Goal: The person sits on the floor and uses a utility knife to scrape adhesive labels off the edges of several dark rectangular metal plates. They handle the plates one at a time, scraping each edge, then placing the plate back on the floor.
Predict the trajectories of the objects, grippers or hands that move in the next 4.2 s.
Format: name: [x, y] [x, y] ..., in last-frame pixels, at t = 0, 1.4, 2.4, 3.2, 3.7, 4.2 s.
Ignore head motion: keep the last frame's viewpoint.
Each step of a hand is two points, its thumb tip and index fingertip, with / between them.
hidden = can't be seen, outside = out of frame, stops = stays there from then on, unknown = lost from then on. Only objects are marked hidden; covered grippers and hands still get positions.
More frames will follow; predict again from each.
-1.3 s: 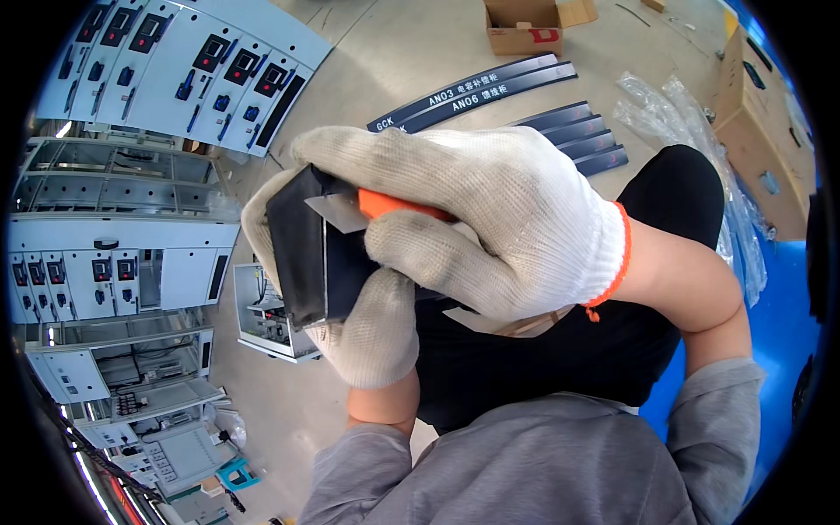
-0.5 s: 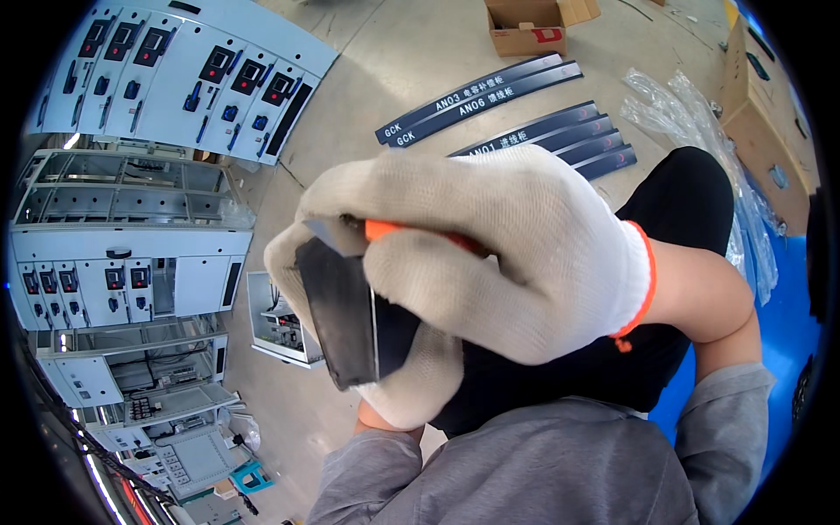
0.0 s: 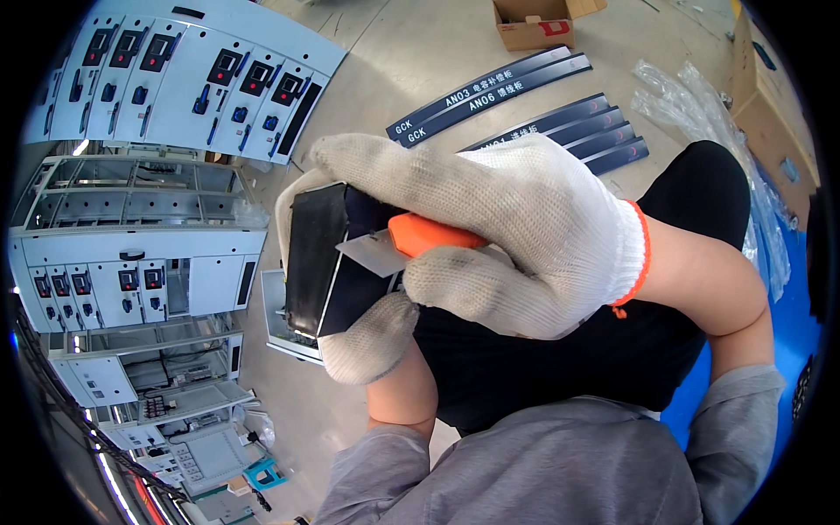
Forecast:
long dark metal nameplate: [344, 266] [378, 288] [410, 291] [392, 284] [353, 269] [349, 253]
orange utility knife: [427, 236] [440, 254] [435, 203] [470, 246] [503, 325] [550, 157]
left hand: [385, 238]/[327, 209] [461, 271]/[347, 210] [467, 288]/[392, 204] [464, 260]/[370, 194] [384, 290]/[326, 190] [361, 282]/[332, 164]
right hand: [444, 261]/[355, 158] [449, 274]/[374, 191] [460, 303]/[396, 214] [468, 280]/[386, 163] [460, 353]/[425, 209] [517, 165]/[509, 149]

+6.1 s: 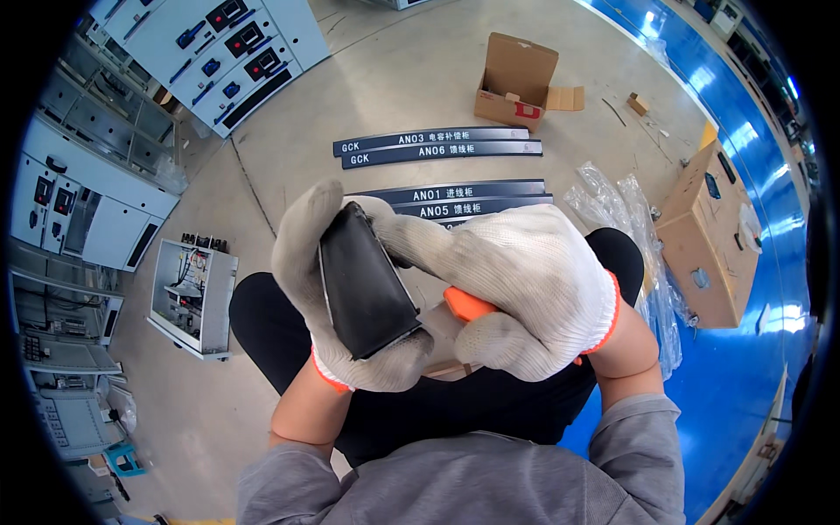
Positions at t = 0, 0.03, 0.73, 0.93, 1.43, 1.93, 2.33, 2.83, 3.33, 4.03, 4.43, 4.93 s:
long dark metal nameplate: [367, 281] [369, 282] [421, 305] [426, 304] [436, 304] [445, 333] [459, 346] [454, 337] [432, 241] [404, 259] [411, 263] [397, 281]
orange utility knife: [469, 306] [470, 307] [519, 264] [540, 247] [555, 232] [547, 256] [565, 229] [580, 248] [566, 193] [581, 201] [581, 209] [569, 213]
left hand: [440, 336]/[311, 190] [441, 340]/[314, 184] [476, 365]/[390, 189] [475, 358]/[401, 195] [484, 349]/[416, 199] [471, 391]/[458, 253] [475, 397]/[475, 271] [481, 378]/[477, 261] [444, 297]/[459, 223] [449, 272]/[452, 219] [448, 274]/[442, 211] [440, 291]/[452, 244]
right hand: [444, 329]/[388, 218] [448, 330]/[391, 218] [488, 289]/[447, 239] [509, 259]/[482, 250] [524, 224]/[544, 246] [485, 309]/[461, 246] [493, 273]/[498, 269] [496, 274]/[495, 262] [494, 193]/[472, 182] [505, 216]/[498, 185] [503, 220]/[511, 199] [491, 230]/[503, 216]

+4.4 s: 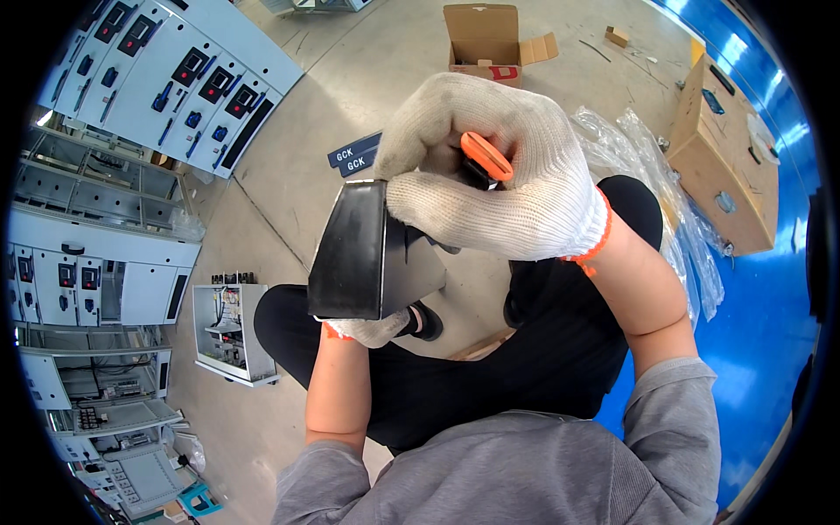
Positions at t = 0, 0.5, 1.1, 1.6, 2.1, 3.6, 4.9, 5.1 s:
long dark metal nameplate: [374, 256] [370, 276] [323, 260] [305, 267] [335, 262] [378, 275] [381, 303] [389, 304]
orange utility knife: [486, 157] [473, 167] [419, 207] [379, 236] [398, 225] [418, 219] [421, 239] [419, 239]
left hand: [414, 258]/[391, 199] [418, 275]/[412, 227] [380, 277]/[289, 200] [380, 274]/[293, 210] [419, 298]/[341, 223] [449, 291]/[369, 212] [464, 326]/[423, 245] [475, 318]/[449, 248]
right hand: [400, 197]/[394, 174] [394, 209]/[392, 193] [394, 257]/[373, 203] [382, 267]/[337, 184] [395, 263]/[348, 183] [416, 260]/[353, 201] [424, 271]/[348, 220] [412, 277]/[342, 220]

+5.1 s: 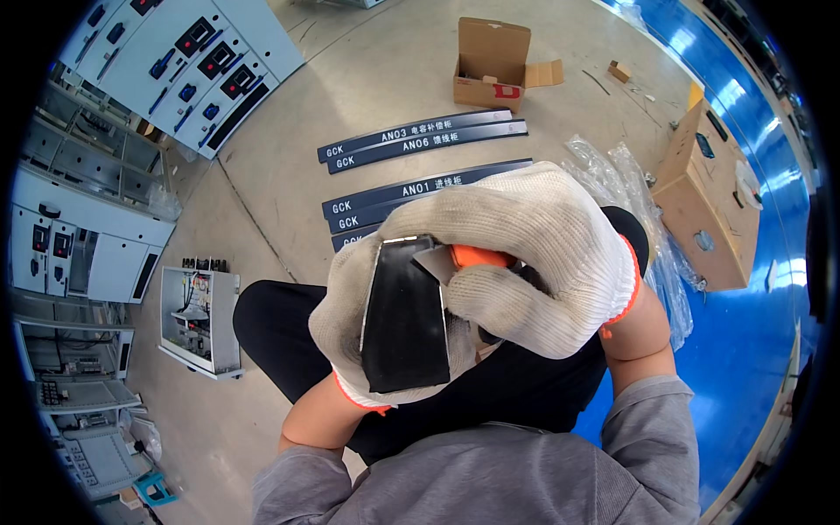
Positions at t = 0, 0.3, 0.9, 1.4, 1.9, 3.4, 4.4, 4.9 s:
long dark metal nameplate: [406, 316] [430, 337] [341, 228] [274, 217] [315, 122] [428, 170] [306, 243] [280, 244]
orange utility knife: [478, 257] [491, 255] [498, 132] [512, 97] [594, 161] [575, 205] [472, 162] [433, 150]
left hand: [487, 335]/[479, 266] [492, 331]/[474, 271] [381, 245]/[366, 197] [234, 192]/[231, 178] [189, 264]/[167, 256] [411, 231]/[411, 208] [378, 249]/[301, 186] [336, 243]/[232, 192]
right hand: [463, 295]/[395, 227] [492, 292]/[431, 255] [490, 96]/[431, 99] [486, 91]/[497, 123] [576, 109]/[557, 103] [443, 220]/[478, 121] [469, 95]/[442, 107] [432, 141]/[404, 114]

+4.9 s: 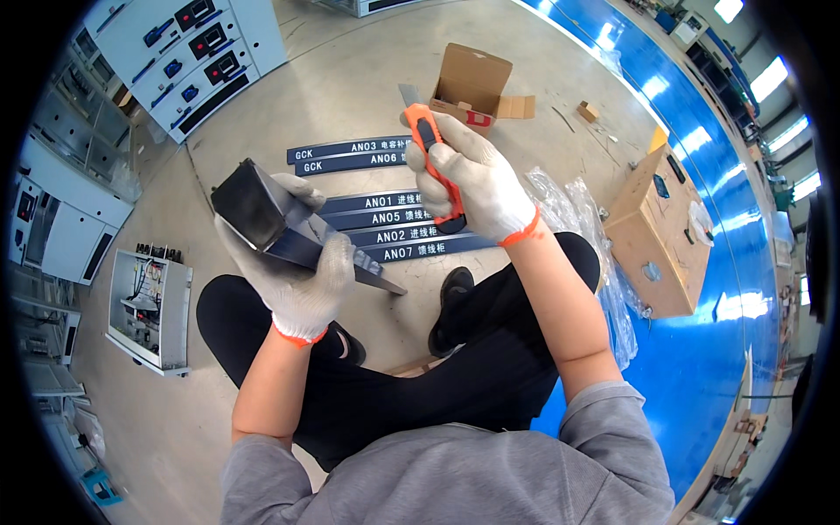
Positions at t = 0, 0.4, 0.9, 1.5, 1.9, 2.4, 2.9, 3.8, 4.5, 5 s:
long dark metal nameplate: [286, 230] [278, 239] [308, 267] [337, 281] [364, 296] [361, 305] [368, 304] [341, 272] [410, 267] [333, 233]
orange utility knife: [433, 164] [421, 214] [426, 294] [443, 305] [458, 336] [453, 345] [453, 356] [497, 266] [521, 321] [515, 192]
left hand: [338, 235]/[246, 169] [349, 260]/[244, 167] [402, 306]/[283, 191] [421, 336]/[320, 211] [424, 361]/[357, 226] [423, 363]/[353, 225] [423, 363]/[357, 232] [420, 330]/[338, 210] [449, 335]/[402, 203] [396, 267]/[335, 180]
right hand: [436, 157]/[410, 128] [418, 236]/[373, 171] [406, 324]/[394, 278] [419, 335]/[431, 298] [416, 368]/[456, 320] [417, 379]/[435, 324] [437, 382]/[429, 340] [440, 295]/[405, 251] [453, 300]/[450, 297] [477, 209]/[450, 180]

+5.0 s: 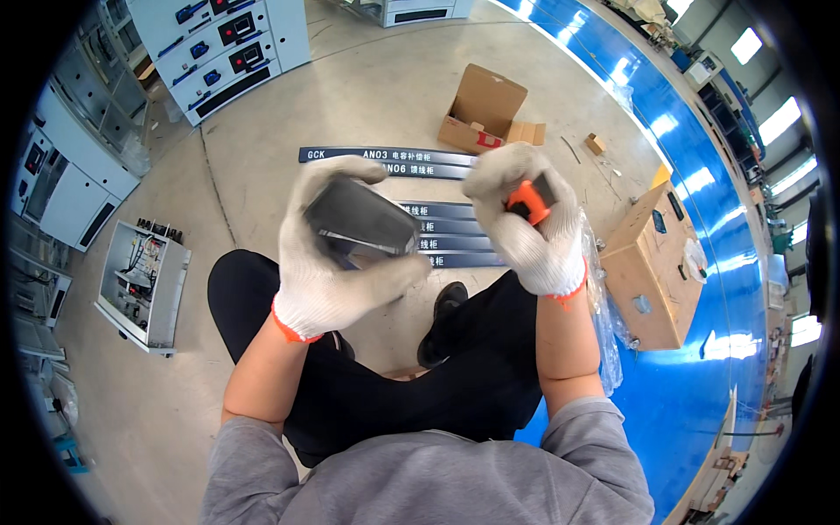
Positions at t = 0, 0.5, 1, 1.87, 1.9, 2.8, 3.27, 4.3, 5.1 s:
long dark metal nameplate: [361, 220] [370, 239] [374, 249] [401, 265] [401, 266] [420, 254] [428, 243] [382, 251] [386, 245]
orange utility knife: [529, 202] [455, 231] [461, 239] [485, 210] [494, 214] [556, 240] [510, 256] [477, 249] [480, 233]
left hand: [414, 260]/[371, 173] [417, 258]/[365, 212] [431, 276]/[371, 219] [441, 277]/[394, 230] [441, 278]/[395, 230] [451, 274]/[419, 201] [457, 286]/[400, 177] [438, 285]/[367, 213] [442, 281]/[374, 207]
right hand: [496, 213]/[472, 186] [443, 250]/[411, 171] [454, 248]/[414, 170] [487, 224]/[432, 182] [479, 231]/[433, 178] [504, 283]/[494, 214] [453, 302]/[445, 191] [444, 261]/[424, 204] [461, 240]/[433, 201]

